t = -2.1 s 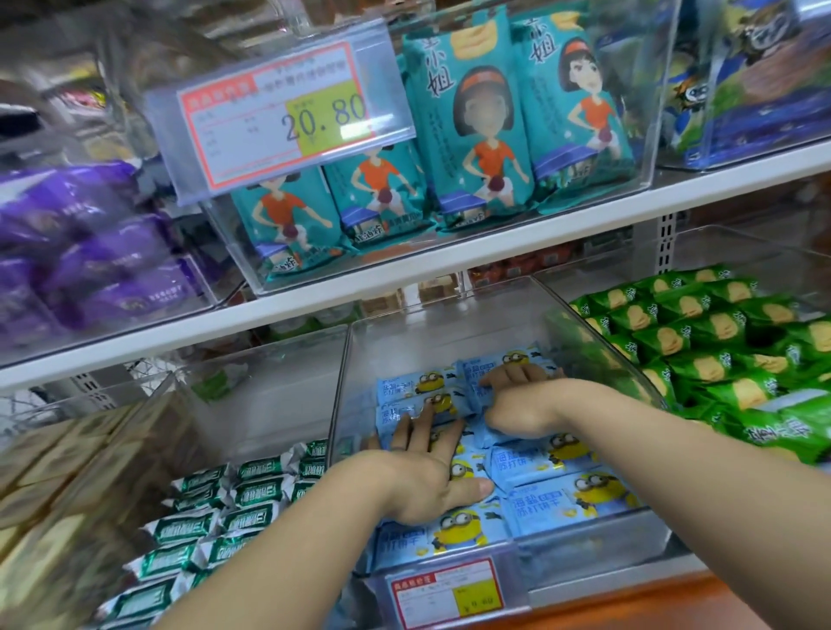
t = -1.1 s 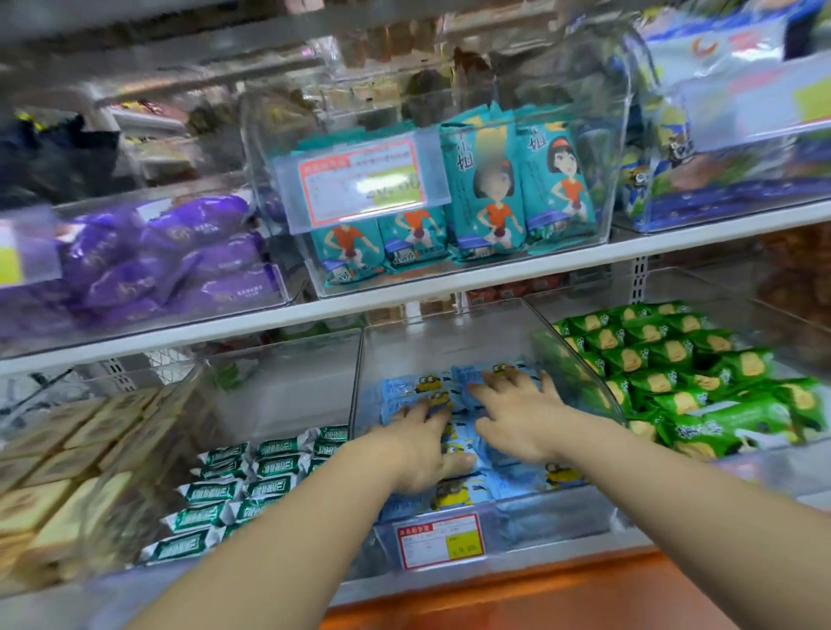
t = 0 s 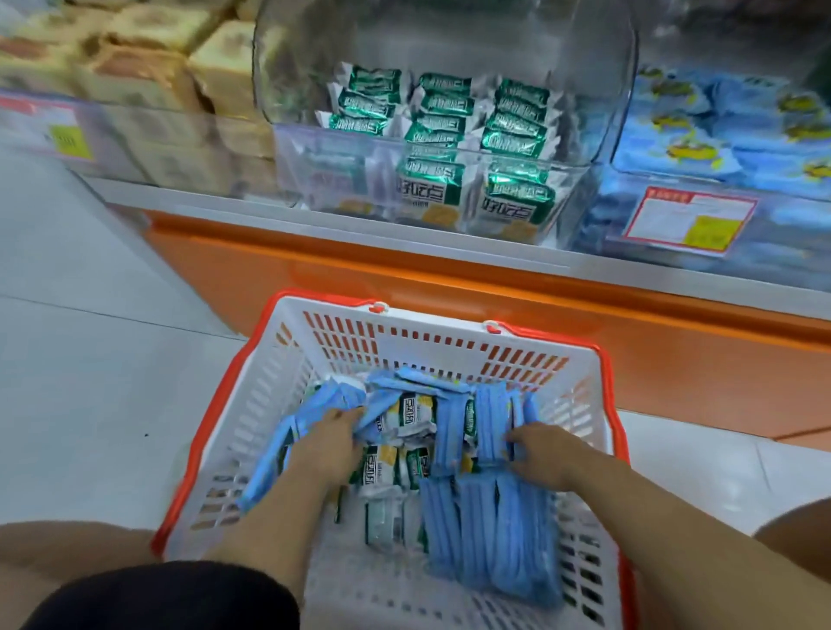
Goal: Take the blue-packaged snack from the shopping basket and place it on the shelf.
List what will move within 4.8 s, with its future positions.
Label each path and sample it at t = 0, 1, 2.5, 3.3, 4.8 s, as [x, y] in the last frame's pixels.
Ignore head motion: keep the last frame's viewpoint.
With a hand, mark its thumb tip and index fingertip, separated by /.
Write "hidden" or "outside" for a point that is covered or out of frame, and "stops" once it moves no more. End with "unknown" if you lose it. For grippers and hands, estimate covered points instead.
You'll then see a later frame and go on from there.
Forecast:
blue Minion snack packet: [377, 408] [453, 378] [761, 50] [761, 85] [758, 82]
left hand: [361, 439]/[363, 411] [426, 396]/[461, 344] [692, 73]/[718, 45] [710, 87]/[713, 97] [402, 456]/[412, 425]
right hand: [498, 468]/[512, 450] [459, 416]/[448, 375] outside outside [502, 436]/[488, 414]

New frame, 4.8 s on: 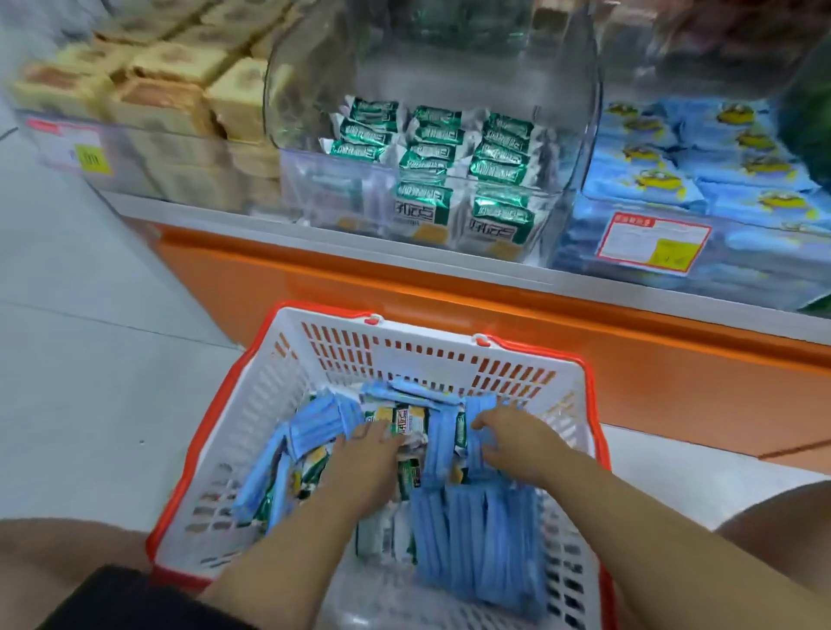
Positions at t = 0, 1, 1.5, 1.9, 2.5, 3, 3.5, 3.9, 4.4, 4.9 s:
blue Minion snack packet: [396, 396] [395, 389] [443, 282] [617, 143] [600, 78] [568, 113] [570, 123] [566, 125] [609, 116] [609, 116]
left hand: [389, 466]/[399, 436] [348, 351]/[355, 358] [421, 271]/[424, 221] [619, 68]/[595, 42] [572, 112]/[587, 67] [568, 114]/[588, 70] [563, 112]/[583, 67] [558, 118]/[575, 75] [548, 172]/[564, 146] [362, 443]/[368, 451]
right hand: [484, 446]/[472, 425] [463, 444]/[426, 404] [487, 326]/[492, 296] [621, 202]/[658, 162] [636, 93]/[635, 74] [605, 125]/[593, 103] [563, 128]/[557, 118] [568, 126]/[561, 104] [622, 200]/[610, 194] [470, 456]/[467, 460]

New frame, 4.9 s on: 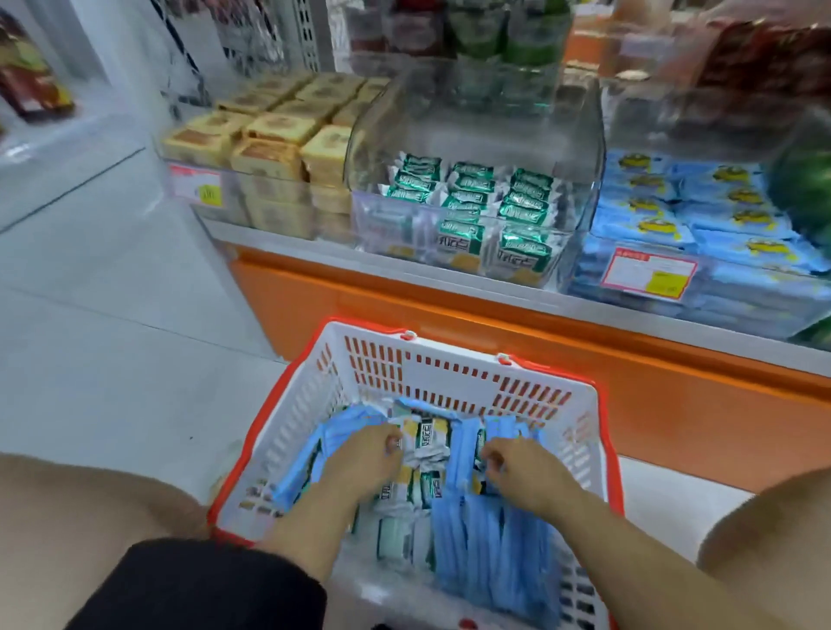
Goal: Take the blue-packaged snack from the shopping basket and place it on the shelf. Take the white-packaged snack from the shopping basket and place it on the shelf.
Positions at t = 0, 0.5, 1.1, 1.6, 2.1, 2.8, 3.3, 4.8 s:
white and green biscuit packet: [396, 486] [402, 491] [423, 480] [433, 356] [457, 143] [437, 171] [436, 177] [422, 164]
left hand: [394, 447]/[399, 456] [397, 499]/[386, 499] [423, 506]/[414, 472] [412, 359]/[452, 318] [373, 249]/[384, 188] [359, 239]/[366, 188] [362, 245]/[368, 194] [362, 316]/[372, 267]
right hand: [491, 468]/[488, 473] [464, 500]/[462, 490] [460, 474]/[456, 464] [418, 344]/[418, 336] [452, 163]/[464, 140] [444, 175]/[441, 165] [451, 173]/[442, 167] [439, 333]/[431, 325]

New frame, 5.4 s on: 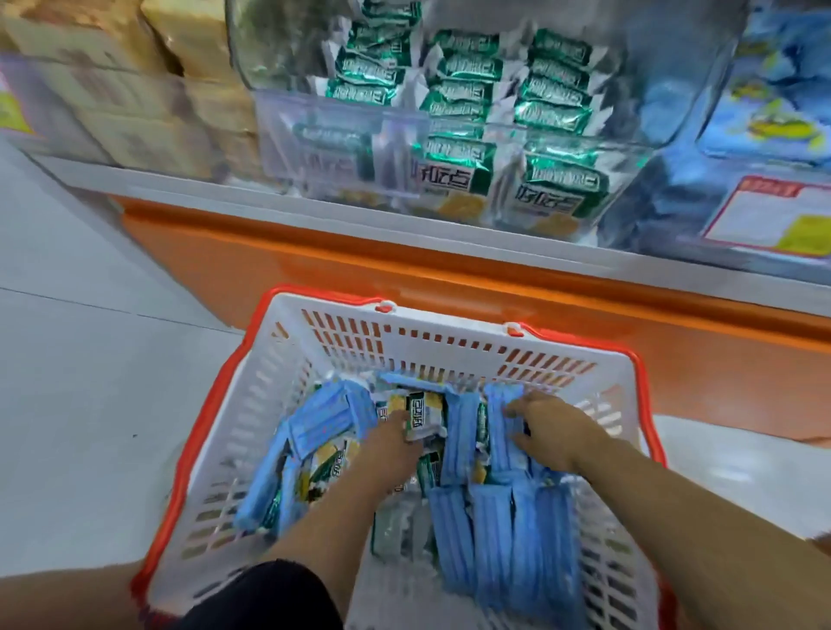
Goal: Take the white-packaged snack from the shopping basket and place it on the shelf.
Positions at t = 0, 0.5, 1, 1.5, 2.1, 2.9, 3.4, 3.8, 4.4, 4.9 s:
white and green biscuit packet: [390, 10] [390, 10] [390, 10] [390, 10] [390, 10] [390, 10] [397, 13] [393, 29] [393, 32] [384, 31]
white and green biscuit packet: [423, 413] [430, 412] [429, 422] [385, 336] outside [464, 54] [467, 56] [470, 58] stops
left hand: [419, 444]/[408, 416] [429, 417]/[403, 418] [422, 438]/[424, 415] [381, 331]/[393, 273] [361, 206]/[373, 88] [362, 211]/[363, 83] [344, 158]/[354, 76] [335, 140]/[345, 77] [332, 141]/[340, 71] [338, 144]/[346, 71]
right hand: [512, 435]/[505, 409] [506, 429]/[501, 415] [480, 416]/[472, 394] [404, 341]/[390, 282] outside [491, 56]/[479, 43] [427, 46]/[450, 36] [423, 68]/[449, 71] [421, 54]/[426, 37] [406, 51]/[414, 49]

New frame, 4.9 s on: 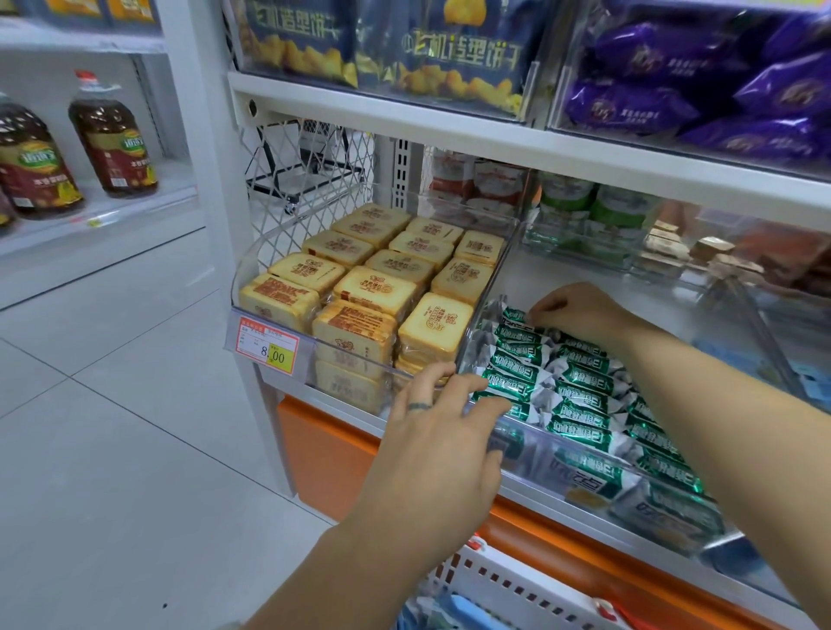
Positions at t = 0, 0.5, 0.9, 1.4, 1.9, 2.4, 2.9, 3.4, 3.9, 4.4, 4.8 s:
white and green biscuit packet: outside outside outside outside outside outside outside outside [607, 627] [575, 523] [661, 318]
left hand: [505, 435]/[515, 380] [505, 433]/[515, 378] [503, 435]/[513, 380] [472, 455]/[494, 376] outside outside outside outside outside/[580, 539] [577, 554]/[571, 471] [499, 479]/[521, 389]
right hand: [525, 325]/[530, 323] [525, 329]/[523, 315] [520, 318]/[529, 314] [542, 385]/[528, 373] outside outside outside outside/[580, 621] outside/[607, 594] [582, 561]/[566, 477] [682, 343]/[675, 309]

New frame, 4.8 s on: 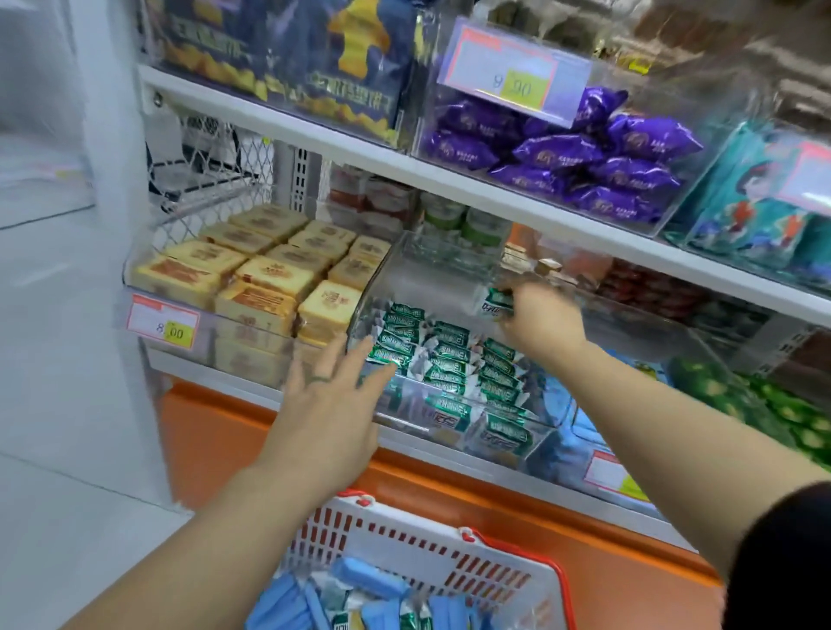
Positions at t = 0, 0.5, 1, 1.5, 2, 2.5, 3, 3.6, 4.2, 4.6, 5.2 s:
white and green biscuit packet: [496, 303] [494, 334] [492, 336] [488, 337] [500, 338] [500, 338] [500, 338] [500, 338] [500, 338] hidden hidden
white and green biscuit packet: hidden hidden hidden hidden hidden hidden outside outside [487, 479] [467, 333] [431, 285]
left hand: [379, 419]/[396, 349] [385, 416]/[391, 345] [389, 418]/[394, 344] [383, 421]/[388, 349] [398, 449]/[409, 365] outside/[340, 626] outside outside [447, 496]/[458, 485] [400, 398]/[412, 362] [370, 385]/[373, 329]
right hand: [508, 319]/[504, 297] [515, 335]/[506, 334] [518, 337]/[507, 338] [515, 337]/[496, 335] [482, 411]/[467, 397] [480, 612]/[459, 578] outside/[429, 592] outside/[434, 597] [480, 525]/[477, 485] [471, 357]/[476, 337] [438, 296]/[438, 284]

